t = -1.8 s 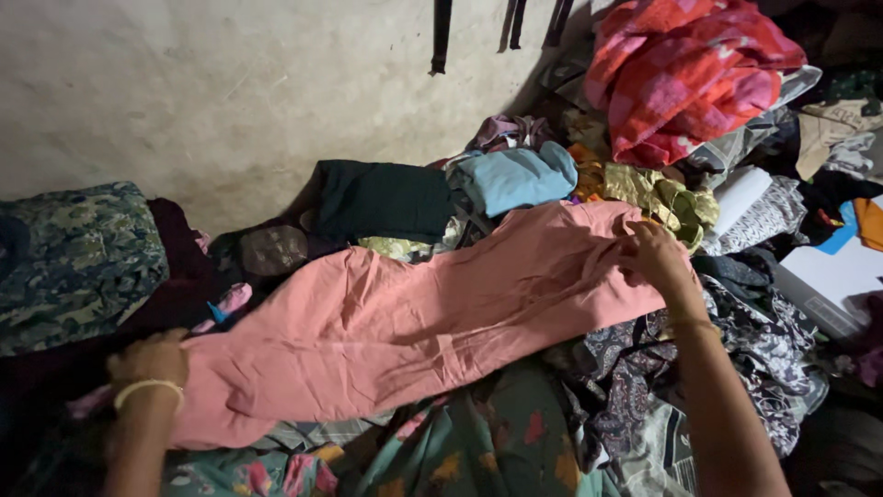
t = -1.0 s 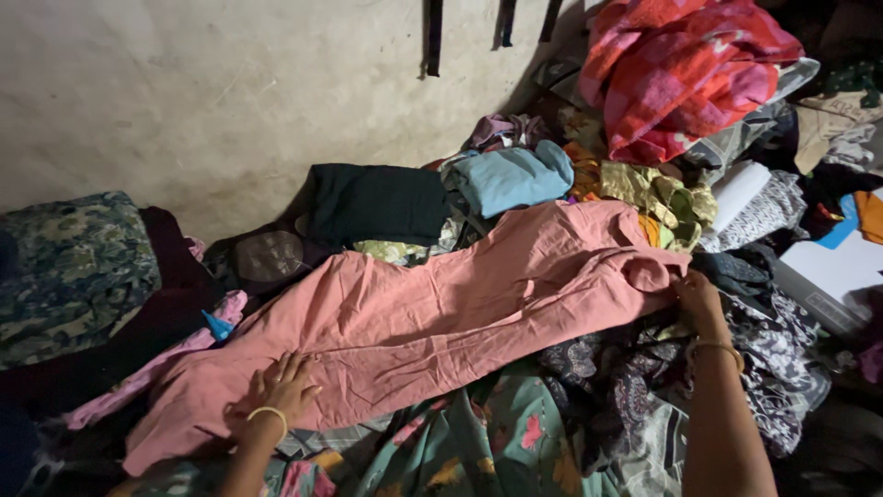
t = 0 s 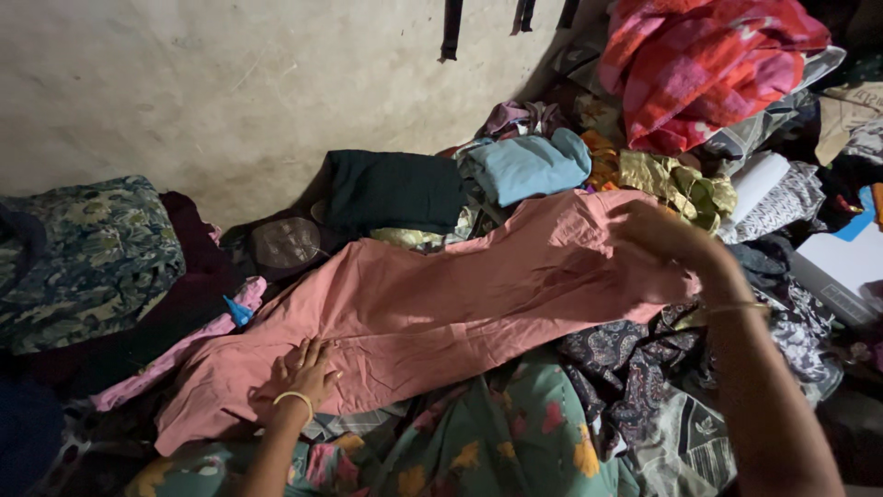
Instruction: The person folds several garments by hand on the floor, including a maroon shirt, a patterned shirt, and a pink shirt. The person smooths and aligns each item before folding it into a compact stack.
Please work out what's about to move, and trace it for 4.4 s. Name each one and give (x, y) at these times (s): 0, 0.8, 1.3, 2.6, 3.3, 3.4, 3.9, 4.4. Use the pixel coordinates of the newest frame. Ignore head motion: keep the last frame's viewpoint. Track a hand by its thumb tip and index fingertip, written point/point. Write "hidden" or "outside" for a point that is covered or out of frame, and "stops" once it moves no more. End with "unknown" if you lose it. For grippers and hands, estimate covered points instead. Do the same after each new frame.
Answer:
pink shirt: (439, 315) (442, 313) (448, 309) (433, 294) (437, 288) (426, 290) (441, 314) (435, 312)
left hand: (337, 376)/(327, 343) (338, 348)/(332, 339) (425, 258)/(428, 233) (231, 282)/(215, 278) (234, 264)/(220, 263) (242, 291)/(240, 286) (262, 374)/(255, 352) (261, 359)/(256, 352)
right hand: (618, 231)/(610, 221) (580, 260)/(569, 251) (468, 249)/(462, 231) (594, 189)/(600, 175) (633, 198)/(658, 185) (628, 228)/(635, 195) (616, 229)/(624, 225) (585, 240)/(597, 231)

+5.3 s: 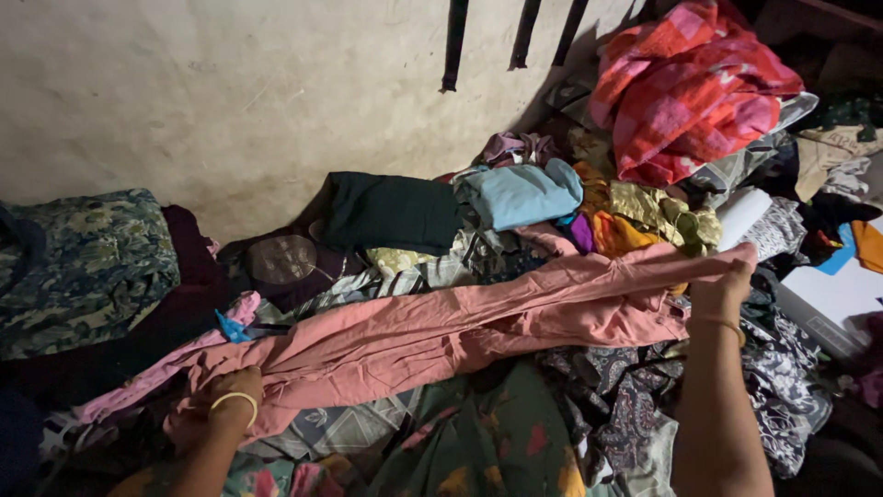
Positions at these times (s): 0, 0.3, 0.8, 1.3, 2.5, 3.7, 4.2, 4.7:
pink shirt: (430, 335) (434, 336) (429, 337) (431, 338) (433, 338) (417, 348) (376, 356) (372, 356)
left hand: (255, 379)/(252, 373) (265, 385)/(257, 377) (257, 380)/(252, 375) (255, 377)/(253, 375) (258, 378)/(254, 374) (299, 334)/(301, 335) (311, 348)/(307, 345) (264, 347)/(247, 344)
right hand: (724, 249)/(724, 246) (674, 259)/(667, 257) (611, 283)/(621, 275) (684, 262)/(689, 263) (677, 257)/(683, 244) (440, 243)/(438, 226) (382, 259)/(380, 247) (447, 318)/(451, 290)

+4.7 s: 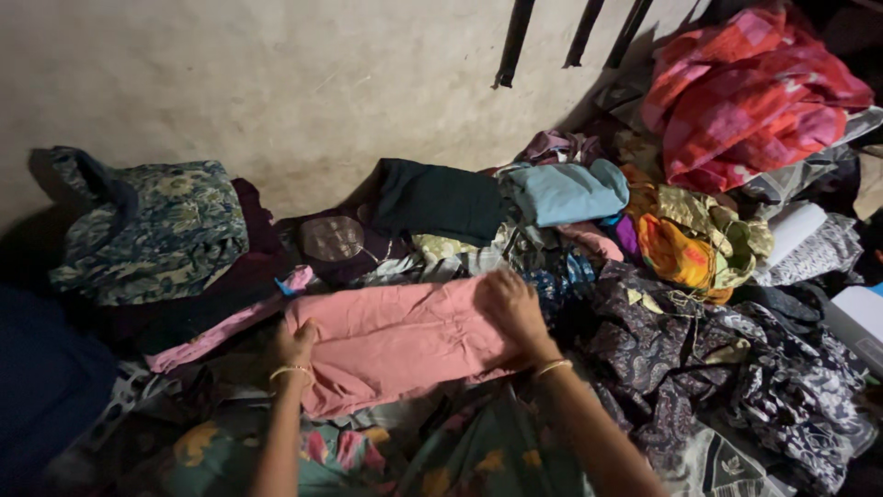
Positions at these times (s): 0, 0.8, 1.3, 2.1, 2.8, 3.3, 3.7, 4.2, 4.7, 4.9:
pink shirt: (411, 338) (413, 343) (412, 341) (421, 337) (428, 331) (433, 333) (432, 321) (430, 316) (437, 317) (439, 307)
left hand: (311, 320)/(295, 316) (390, 342)/(365, 312) (388, 350)/(366, 319) (325, 351)/(323, 335) (327, 344)/(329, 325) (337, 385)/(312, 350) (309, 350)/(291, 344) (275, 351)/(263, 350) (291, 315)/(292, 315) (281, 334)/(271, 336)
right hand: (487, 309)/(493, 282) (456, 320)/(475, 295) (516, 306)/(531, 301) (516, 299)/(522, 305) (525, 297)/(535, 308) (523, 306)/(537, 307) (545, 285)/(548, 297) (556, 285)/(560, 293) stops

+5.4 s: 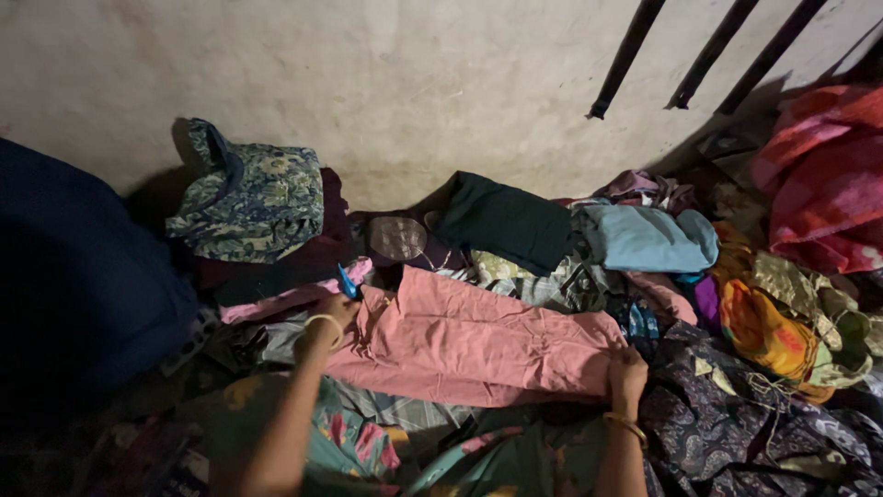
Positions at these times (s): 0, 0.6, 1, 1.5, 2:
left hand: (358, 302)/(348, 301) (384, 274)/(386, 266) (388, 270)/(385, 268) (488, 312)/(479, 281) (445, 319)/(422, 294)

